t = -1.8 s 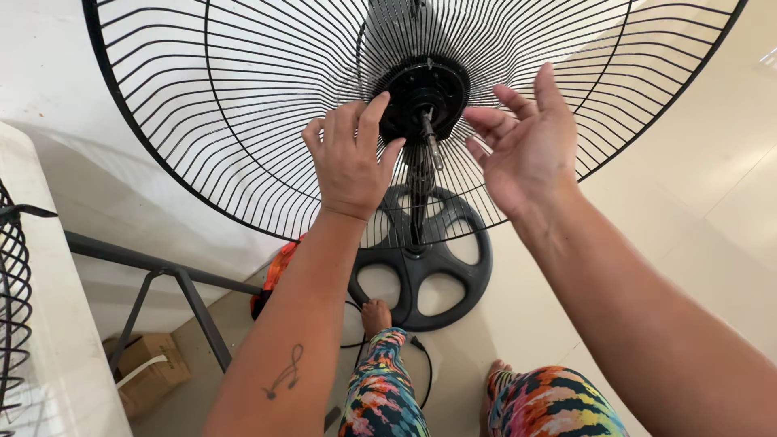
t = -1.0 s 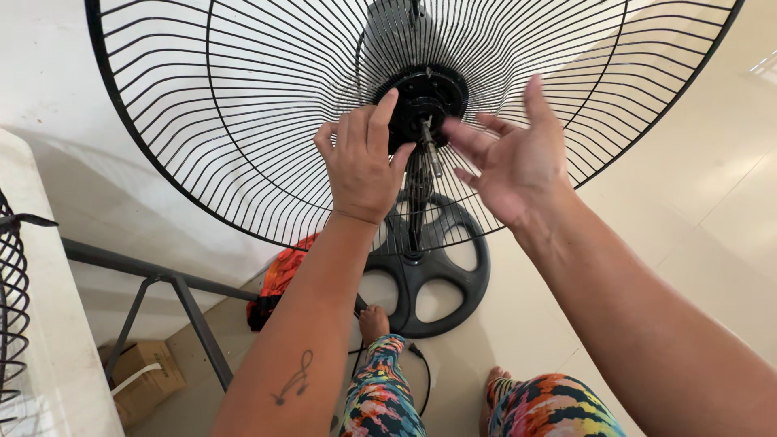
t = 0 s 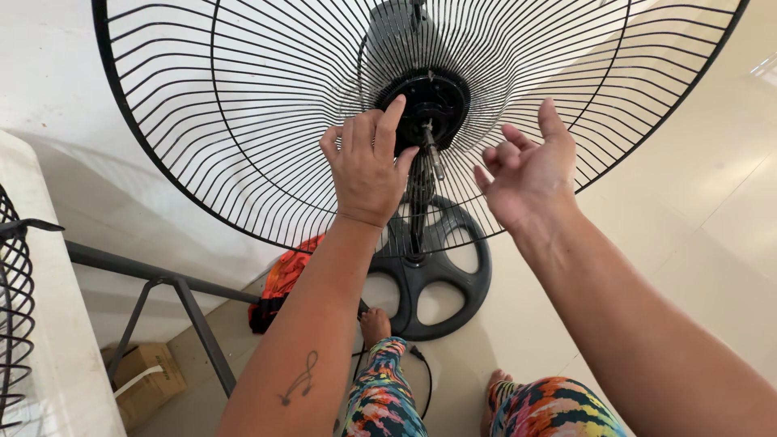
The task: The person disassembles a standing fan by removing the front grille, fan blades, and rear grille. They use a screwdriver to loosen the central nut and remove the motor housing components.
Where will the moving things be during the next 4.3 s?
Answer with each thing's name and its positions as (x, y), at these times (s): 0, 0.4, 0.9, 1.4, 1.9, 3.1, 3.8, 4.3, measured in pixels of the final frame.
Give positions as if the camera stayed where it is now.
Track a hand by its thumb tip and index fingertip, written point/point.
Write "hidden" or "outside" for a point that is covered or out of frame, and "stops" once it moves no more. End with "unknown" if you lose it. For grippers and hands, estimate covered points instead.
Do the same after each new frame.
black plastic locking ring nut: (425, 121) (426, 123) (427, 126) (428, 129) (430, 129) (423, 141) (426, 148) (426, 150)
left hand: (417, 151)/(399, 98) (416, 149)/(403, 101) (416, 150)/(406, 99) (418, 153)/(404, 101) (418, 154)/(409, 103) (409, 158)/(391, 123) (410, 164)/(402, 146) (409, 161)/(403, 140)
right hand: (549, 99)/(498, 132) (537, 103)/(478, 134) (530, 109)/(477, 138) (540, 106)/(486, 131) (538, 106)/(484, 134) (490, 141)/(447, 156) (464, 139)/(442, 146) (457, 141)/(437, 151)

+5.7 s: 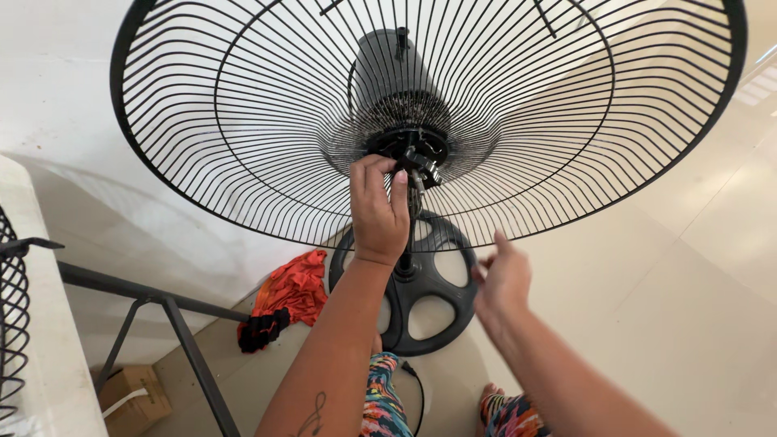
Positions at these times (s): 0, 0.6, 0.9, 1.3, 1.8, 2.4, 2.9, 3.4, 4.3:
black wire rear fan grille: (415, 119) (424, 124) (423, 126) (424, 142) (441, 196) (442, 221) (541, 262) outside hidden
black plastic locking ring nut: (419, 168) (417, 162) (414, 157) (404, 157) (411, 191) (399, 221) (488, 270) hidden hidden
left hand: (401, 172)/(395, 166) (401, 168)/(394, 164) (396, 166)/(389, 159) (390, 164)/(378, 159) (394, 166)/(380, 161) (367, 177)/(353, 172) (438, 191)/(420, 190) unknown
right hand: (501, 228)/(495, 239) (478, 239)/(461, 234) (480, 247)/(462, 240) (488, 251)/(469, 243) (494, 265)/(472, 257) (523, 299)/(495, 288) (645, 387)/(595, 366) outside outside

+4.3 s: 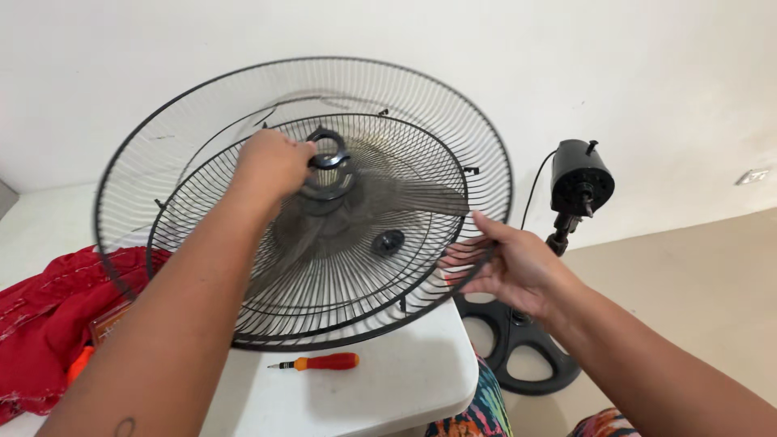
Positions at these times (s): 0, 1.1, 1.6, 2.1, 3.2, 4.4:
black wire rear fan grille: (310, 197) (313, 202) (294, 213) stops
black plastic locking ring nut: (325, 149) (259, 210) stops
orange screwdriver bit case with clear lid: (109, 323) (109, 323) (109, 323) (136, 332) (212, 348) (325, 389)
red and orange screwdriver: (321, 362) (321, 362) (321, 362) (310, 349) (376, 324) (362, 357)
left hand: (316, 147)/(308, 165) (269, 184)/(249, 199) (183, 260)/(173, 230) (201, 334)/(121, 329) (256, 361)/(159, 343) (386, 419)/(263, 382)
right hand: (485, 214)/(462, 246) (462, 179)/(450, 210) (326, 389)/(313, 388) (323, 364)/(312, 350) (388, 330)/(382, 315) (388, 380)/(368, 334)

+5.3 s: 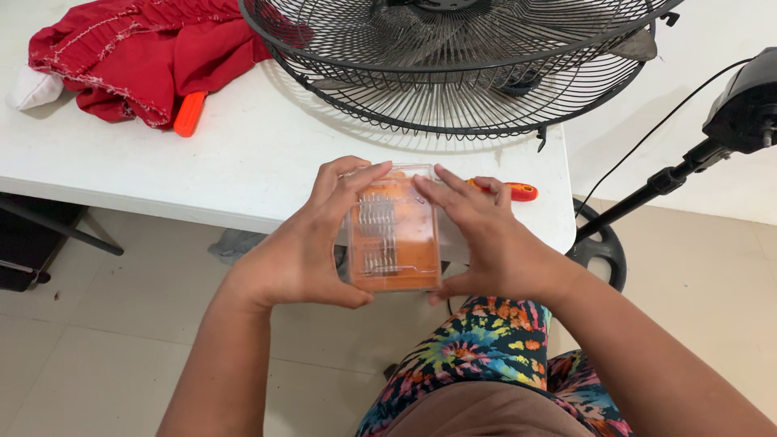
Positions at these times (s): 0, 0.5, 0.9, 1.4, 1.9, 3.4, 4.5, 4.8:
orange screwdriver bit case with clear lid: (393, 231) (381, 224) (382, 194) (382, 176) (392, 169) (399, 169) stops
red and orange screwdriver: (507, 191) (507, 191) (507, 191) (507, 191) (507, 191) (507, 191) (507, 191) (498, 176)
left hand: (365, 301)/(388, 165) (330, 265)/(390, 182) (316, 191)/(330, 190) (328, 219)/(267, 121) (310, 141)/(256, 96) (395, 159)/(390, 139) (388, 160)/(388, 151) (389, 161)/(388, 151)
right hand: (435, 310)/(417, 180) (420, 286)/(435, 158) (426, 228)/(419, 182) (427, 210)/(425, 199) (447, 217)/(435, 206) (453, 222)/(433, 210) (447, 187)/(434, 155) (490, 189)/(487, 168)

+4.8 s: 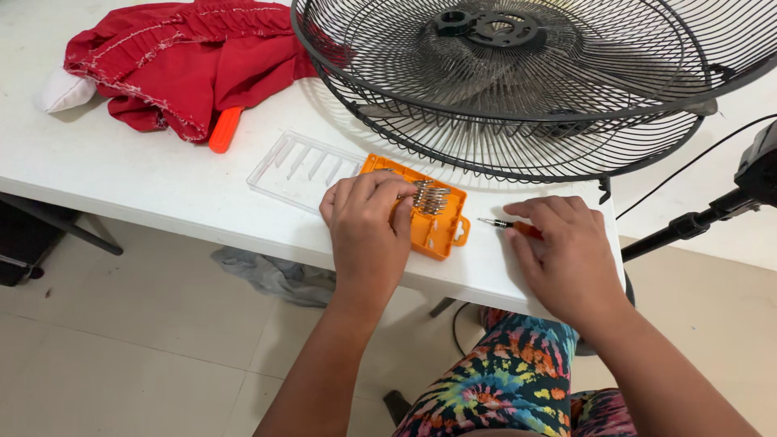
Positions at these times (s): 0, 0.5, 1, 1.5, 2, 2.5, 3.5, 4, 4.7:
orange screwdriver bit case with clear lid: (419, 204) (368, 200) (368, 200) (368, 200) (368, 200) hidden hidden hidden hidden
red and orange screwdriver: (522, 228) (534, 225) (541, 229) (625, 268) outside outside (765, 248) (767, 244) (774, 241)
left hand: (409, 201)/(409, 192) (432, 205)/(428, 199) (501, 224)/(500, 211) (597, 253)/(585, 249) outside outside outside outside outside
right hand: (509, 234)/(507, 212) (534, 232)/(527, 217) (548, 226)/(531, 221) (609, 267)/(587, 254) outside (764, 301)/(771, 293) (748, 256)/(733, 256) (752, 254)/(737, 253) (761, 254)/(750, 256)

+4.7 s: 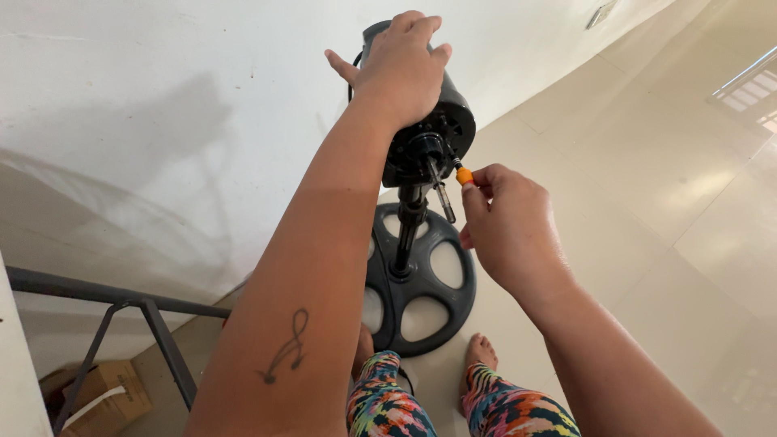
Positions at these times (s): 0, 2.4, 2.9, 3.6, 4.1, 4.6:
red and orange screwdriver: (464, 176) (461, 159) (465, 156) (477, 178) (465, 165) (478, 174)
right hand: (470, 188)/(468, 187) (468, 159)/(466, 187) (464, 166)/(490, 176) (480, 165)/(464, 175) (463, 165)/(472, 175) (474, 180)/(496, 184)

